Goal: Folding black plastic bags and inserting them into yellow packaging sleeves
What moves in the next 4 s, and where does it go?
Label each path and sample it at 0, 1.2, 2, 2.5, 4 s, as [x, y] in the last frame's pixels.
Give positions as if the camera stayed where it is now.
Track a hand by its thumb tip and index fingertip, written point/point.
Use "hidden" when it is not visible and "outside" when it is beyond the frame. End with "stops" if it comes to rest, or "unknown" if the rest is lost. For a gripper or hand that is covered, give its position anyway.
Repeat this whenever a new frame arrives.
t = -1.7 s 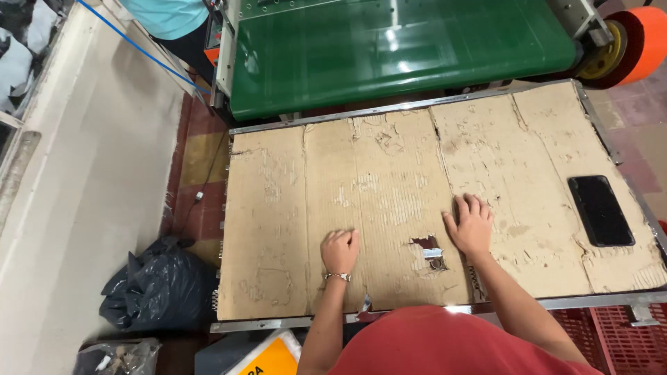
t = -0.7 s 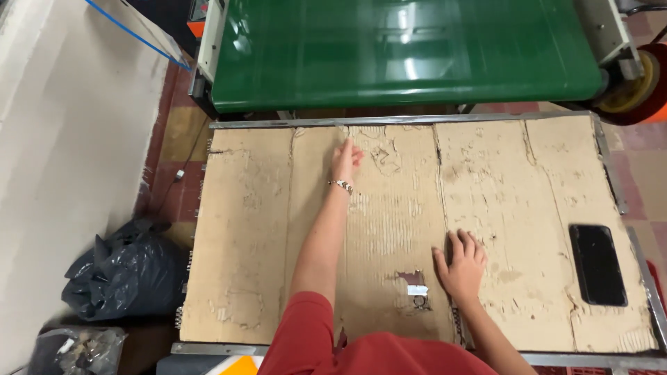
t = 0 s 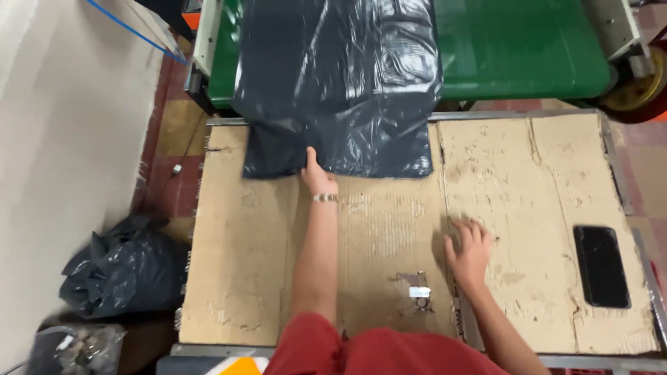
black plastic bag: [339, 68] [349, 181] [354, 210] [358, 208] [374, 216]
left hand: [310, 144]/[307, 160] [240, 223]/[236, 227] [260, 310]/[253, 312] [285, 279]/[260, 255] [232, 156]/[272, 155]
right hand: [446, 238]/[452, 223] [464, 210]/[464, 209] [464, 295]/[469, 280] [430, 263]/[451, 235] [446, 154]/[447, 155]

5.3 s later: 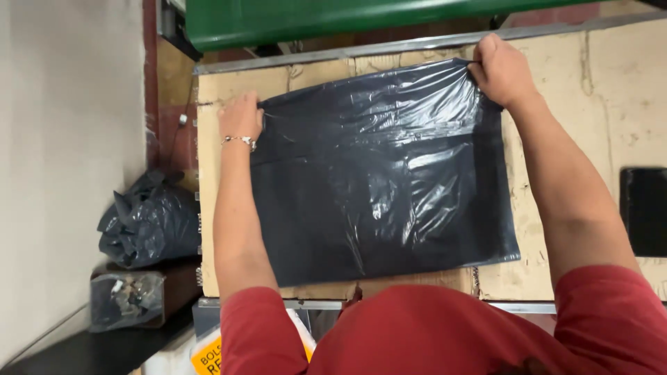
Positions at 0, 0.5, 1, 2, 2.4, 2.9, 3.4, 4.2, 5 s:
black plastic bag: [380, 175] [376, 180] [378, 212] [380, 203] [378, 201] [369, 196] [383, 207] [423, 197] [431, 248]
left hand: [261, 110]/[256, 105] [224, 121]/[225, 116] [240, 204]/[244, 211] [339, 227]/[321, 198] [380, 190]/[371, 162] [299, 213]/[278, 186] [351, 277]/[336, 270] [355, 209]/[351, 211] [424, 267]/[416, 265]
right hand: [471, 65]/[481, 57] [520, 76]/[518, 58] [518, 177]/[514, 172] [402, 226]/[416, 189] [363, 190]/[373, 157] [462, 159]/[489, 131] [352, 273]/[349, 246] [434, 249]/[437, 246] [474, 231]/[470, 211]

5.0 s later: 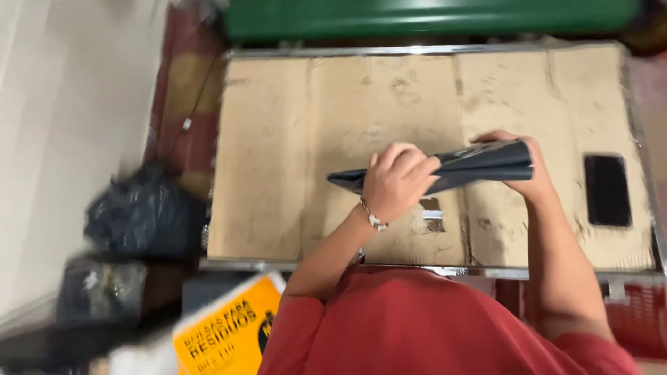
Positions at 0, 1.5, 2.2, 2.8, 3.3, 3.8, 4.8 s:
black plastic bag: [443, 169] [394, 180] [471, 223] [427, 228] [430, 225] [428, 216] [392, 184]
yellow printed packaging sleeve: [231, 335] outside [312, 145] [324, 130] [321, 129] [323, 129] [301, 130]
left hand: [440, 170]/[433, 168] outside/[147, 367] [359, 186]/[352, 172] [352, 172]/[350, 177] [349, 176]/[347, 179] [357, 195]/[353, 174] [314, 202]/[310, 198]
right hand: [478, 162]/[473, 148] [428, 183]/[431, 181] [519, 233]/[519, 226] [471, 228]/[471, 223] [474, 224]/[475, 221] [469, 217]/[469, 214] [427, 193]/[432, 189]

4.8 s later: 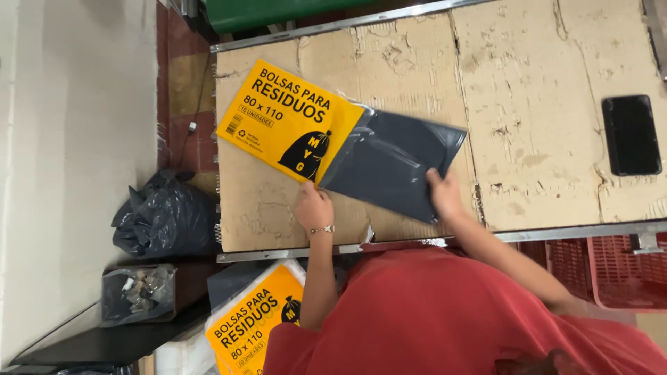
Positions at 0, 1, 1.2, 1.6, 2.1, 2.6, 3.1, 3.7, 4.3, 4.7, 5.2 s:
black plastic bag: [391, 164] [355, 194] [358, 192] [363, 195] [382, 199] hidden hidden hidden hidden hidden hidden
yellow printed packaging sleeve: [291, 122] [289, 126] [290, 126] [320, 126] [367, 137] [358, 133] [349, 136] [346, 175] outside [594, 314] [608, 263]
left hand: [316, 191]/[311, 187] [301, 203]/[295, 183] [302, 206]/[297, 186] [313, 216]/[311, 195] [339, 215]/[342, 200] [339, 213]/[311, 195] [336, 176]/[327, 173] [431, 225]/[415, 189] outside [665, 267]/[663, 271] [646, 259]/[645, 263]
right hand: [427, 168]/[433, 163] [365, 128]/[370, 128] [362, 127]/[366, 126] [388, 149]/[394, 152] [430, 172]/[433, 181] [419, 163]/[430, 160] [393, 154]/[401, 142] [443, 219]/[425, 201] outside outside outside

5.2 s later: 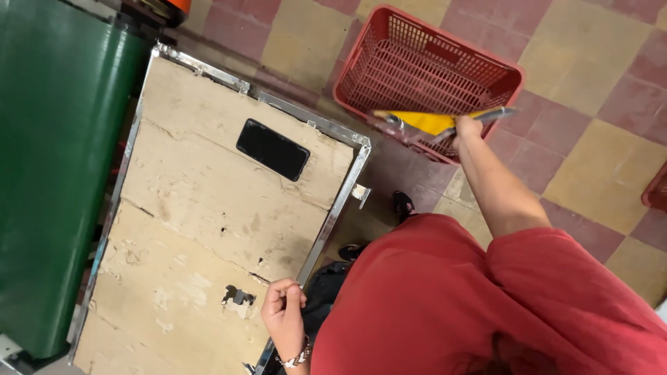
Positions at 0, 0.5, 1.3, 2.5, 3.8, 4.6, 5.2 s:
yellow printed packaging sleeve: [438, 122] [414, 102] stops
left hand: [295, 284]/[298, 286] [301, 281]/[305, 285] [301, 304]/[299, 301] outside [221, 358]/[199, 356] stops
right hand: [456, 118]/[462, 116] [448, 154]/[448, 149] [418, 72]/[413, 62] [226, 304]/[217, 288] [236, 298]/[222, 281] [236, 295]/[222, 278] [237, 292]/[225, 276]

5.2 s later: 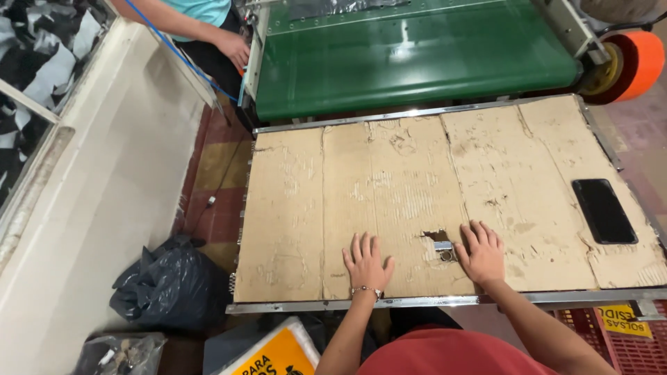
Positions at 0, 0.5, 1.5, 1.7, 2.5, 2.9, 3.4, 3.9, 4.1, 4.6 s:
left hand: [391, 260]/[376, 239] [392, 260]/[377, 239] [390, 261]/[377, 238] [390, 261]/[376, 238] [390, 262]/[376, 240] [390, 263]/[376, 240] [389, 262]/[375, 240] [390, 261]/[376, 238] [389, 278]/[381, 258] outside
right hand: [455, 244]/[462, 226] [455, 243]/[462, 226] [455, 244]/[462, 226] [455, 243]/[461, 226] [454, 245]/[461, 227] [454, 246]/[461, 228] [453, 246]/[460, 228] [456, 247]/[462, 228] [453, 248]/[456, 234] [352, 314]/[340, 310]

